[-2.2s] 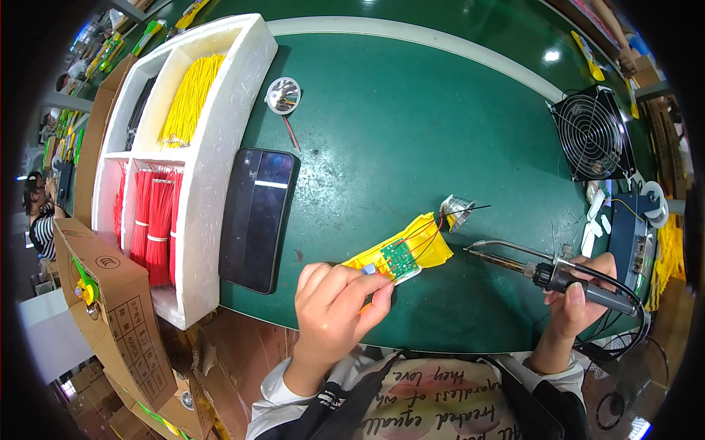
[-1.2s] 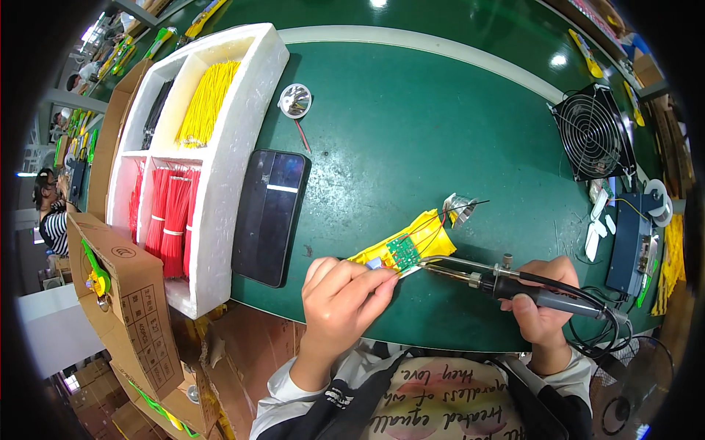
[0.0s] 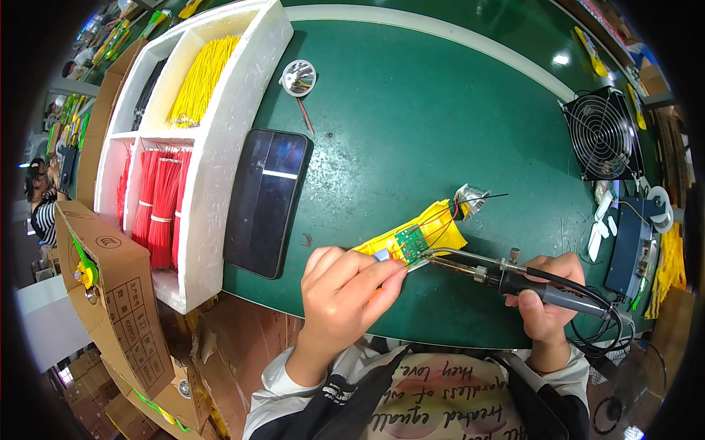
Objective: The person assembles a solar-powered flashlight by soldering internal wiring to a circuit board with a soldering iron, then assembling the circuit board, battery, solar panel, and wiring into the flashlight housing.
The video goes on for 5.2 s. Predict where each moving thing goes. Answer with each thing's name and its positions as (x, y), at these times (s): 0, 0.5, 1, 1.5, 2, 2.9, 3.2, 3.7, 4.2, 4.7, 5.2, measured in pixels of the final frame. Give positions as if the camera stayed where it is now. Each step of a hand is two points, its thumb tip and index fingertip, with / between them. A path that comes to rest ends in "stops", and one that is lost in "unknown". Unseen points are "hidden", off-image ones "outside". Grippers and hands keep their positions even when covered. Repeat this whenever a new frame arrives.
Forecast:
soldering iron: (513, 282) (514, 283) (530, 279) (540, 274) (548, 276) (586, 247) (588, 242) (595, 286) (586, 279) (591, 280) (581, 299)
yellow flashlight housing with circuit board and reflector: (411, 239) (412, 239) (412, 239) (410, 238) (410, 237) outside outside outside stops
yellow flashlight housing with battery and circuit board: (590, 51) (590, 51) (590, 51) (590, 51) (590, 51) (590, 51) (590, 51) (590, 51) (553, 39) (496, 202) (491, 214)
right hand: (513, 296)/(535, 277) (512, 297)/(536, 277) (535, 292)/(553, 272) (551, 282)/(563, 266) (561, 286)/(571, 269) (591, 254)/(591, 246) (595, 248)/(595, 246) (595, 291)/(597, 288) (592, 288)/(585, 287) (597, 285)/(594, 280) (589, 304)/(589, 299)

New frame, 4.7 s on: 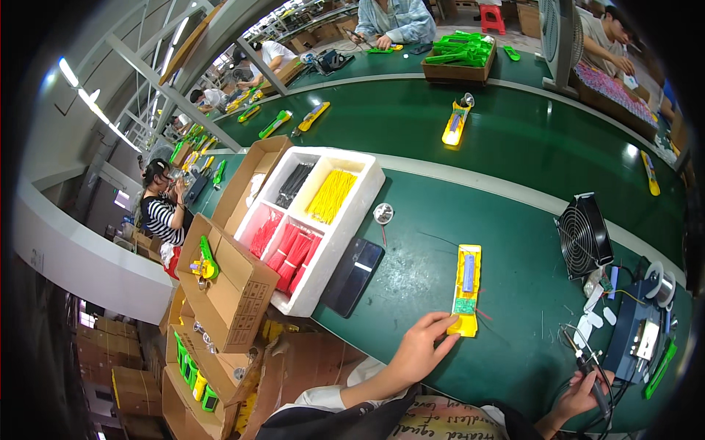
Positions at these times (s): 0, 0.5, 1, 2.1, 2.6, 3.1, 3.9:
soldering iron: (588, 368) (574, 385) (584, 370) (586, 355) (550, 355) (510, 365) (508, 362)
yellow flashlight housing with battery and circuit board: (467, 289) (464, 296) (464, 296) (464, 296) (464, 296) (454, 305) (455, 303)
silver LED reflector with wires: (383, 213) (383, 213) (376, 279) (410, 311) (405, 318) hidden hidden
left hand: (453, 327)/(454, 312) (385, 231)/(378, 234) (383, 277)/(379, 273) (440, 330)/(441, 327) (437, 343)/(437, 338) (447, 340)/(443, 340) (447, 338)/(443, 340)
right hand: (593, 372)/(593, 369) (581, 389)/(583, 386) (591, 371)/(591, 372) (591, 355)/(594, 358) (552, 363)/(572, 354) (503, 367)/(507, 378) (502, 371)/(530, 362)

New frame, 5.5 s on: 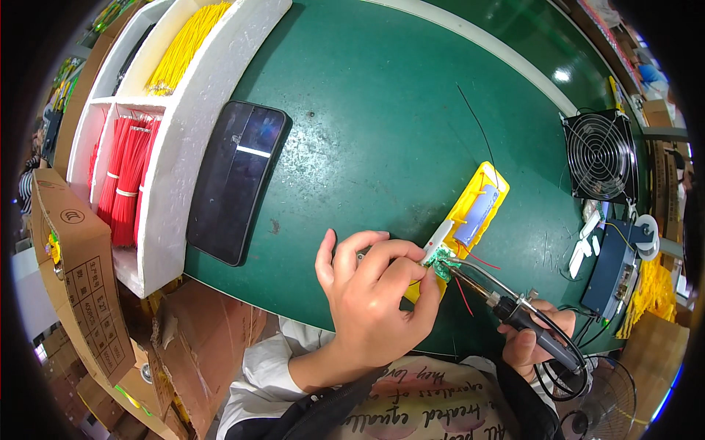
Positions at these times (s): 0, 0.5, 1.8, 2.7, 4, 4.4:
soldering iron: (517, 317) (555, 338) (566, 311) (561, 337) (519, 312) (522, 312)
right hand: (522, 338)/(530, 315) (560, 363)/(572, 341) (574, 320)/(578, 313) (569, 360)/(576, 337) (520, 325)/(540, 307) (523, 326)/(542, 309)

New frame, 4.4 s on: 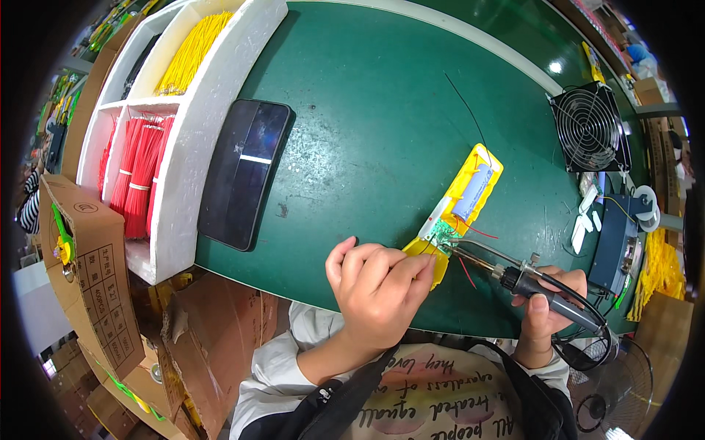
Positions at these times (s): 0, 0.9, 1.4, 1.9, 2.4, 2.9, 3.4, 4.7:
soldering iron: (527, 284) (525, 285) (524, 285) (558, 297) (568, 298) (571, 300) (579, 299) hidden
yellow flashlight housing with battery and circuit board: (455, 213) (455, 213) (455, 213) (455, 213) (455, 216) (451, 220) (454, 212) outside
right hand: (529, 297)/(547, 280) (529, 300)/(546, 280) (529, 300)/(542, 280) (567, 325)/(581, 291) (580, 323)/(587, 297) (580, 322)/(586, 299) (586, 313)/(588, 299) (585, 236)/(585, 234)

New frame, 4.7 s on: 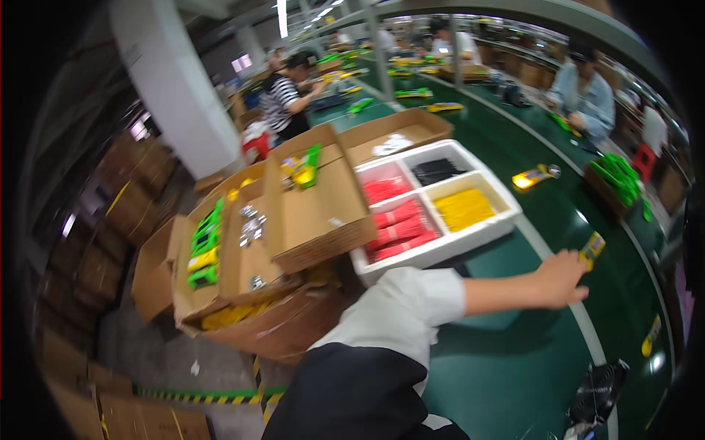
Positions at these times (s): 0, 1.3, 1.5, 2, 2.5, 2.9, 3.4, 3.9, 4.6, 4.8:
wired pair of green and yellow flashlight housings: (302, 168) (323, 160) (381, 171) (482, 371) (489, 378) (489, 378) (483, 376) (465, 365) stops
left hand: (580, 294)/(579, 268) (332, 175)/(323, 155) (367, 209)/(382, 171) (457, 357)/(480, 376) (467, 366)/(480, 373) (475, 401)/(488, 378) (463, 436)/(485, 411) (413, 383)/(429, 383) (449, 390)/(468, 370) (450, 392)/(469, 372)

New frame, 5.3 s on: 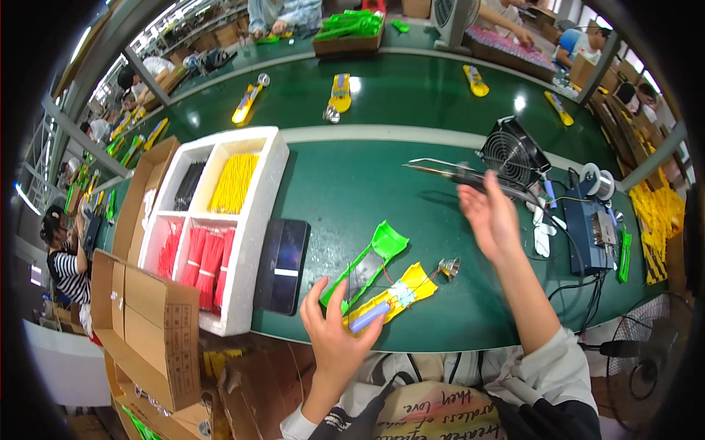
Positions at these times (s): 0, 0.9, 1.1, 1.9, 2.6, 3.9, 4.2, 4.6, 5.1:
soldering iron: (474, 179) (412, 172) (425, 172) stops
wired pair of green and yellow flashlight housings: (378, 284) (379, 287) (384, 287) (360, 259) (356, 266) (374, 254) (370, 267) (389, 277) (386, 278)
yellow flashlight housing with battery and circuit board: (475, 80) (475, 80) (475, 80) (475, 80) (475, 80) (475, 80) (475, 80) (458, 73) (446, 79)
left hand: (373, 316)/(344, 283) (377, 331)/(355, 303) (372, 332)/(363, 304) (337, 294)/(343, 268) (333, 304)/(334, 273) (360, 290)/(353, 265) (363, 304)/(351, 280) (378, 316)/(366, 287) (374, 314)/(362, 288)
right hand: (490, 172)/(471, 179) (425, 160)/(420, 189) (469, 208)/(465, 229) (525, 241)/(542, 220) (549, 236)/(547, 233) (543, 311)/(544, 318) (528, 213)/(532, 205) (460, 86)/(465, 83) (443, 90)/(451, 86)

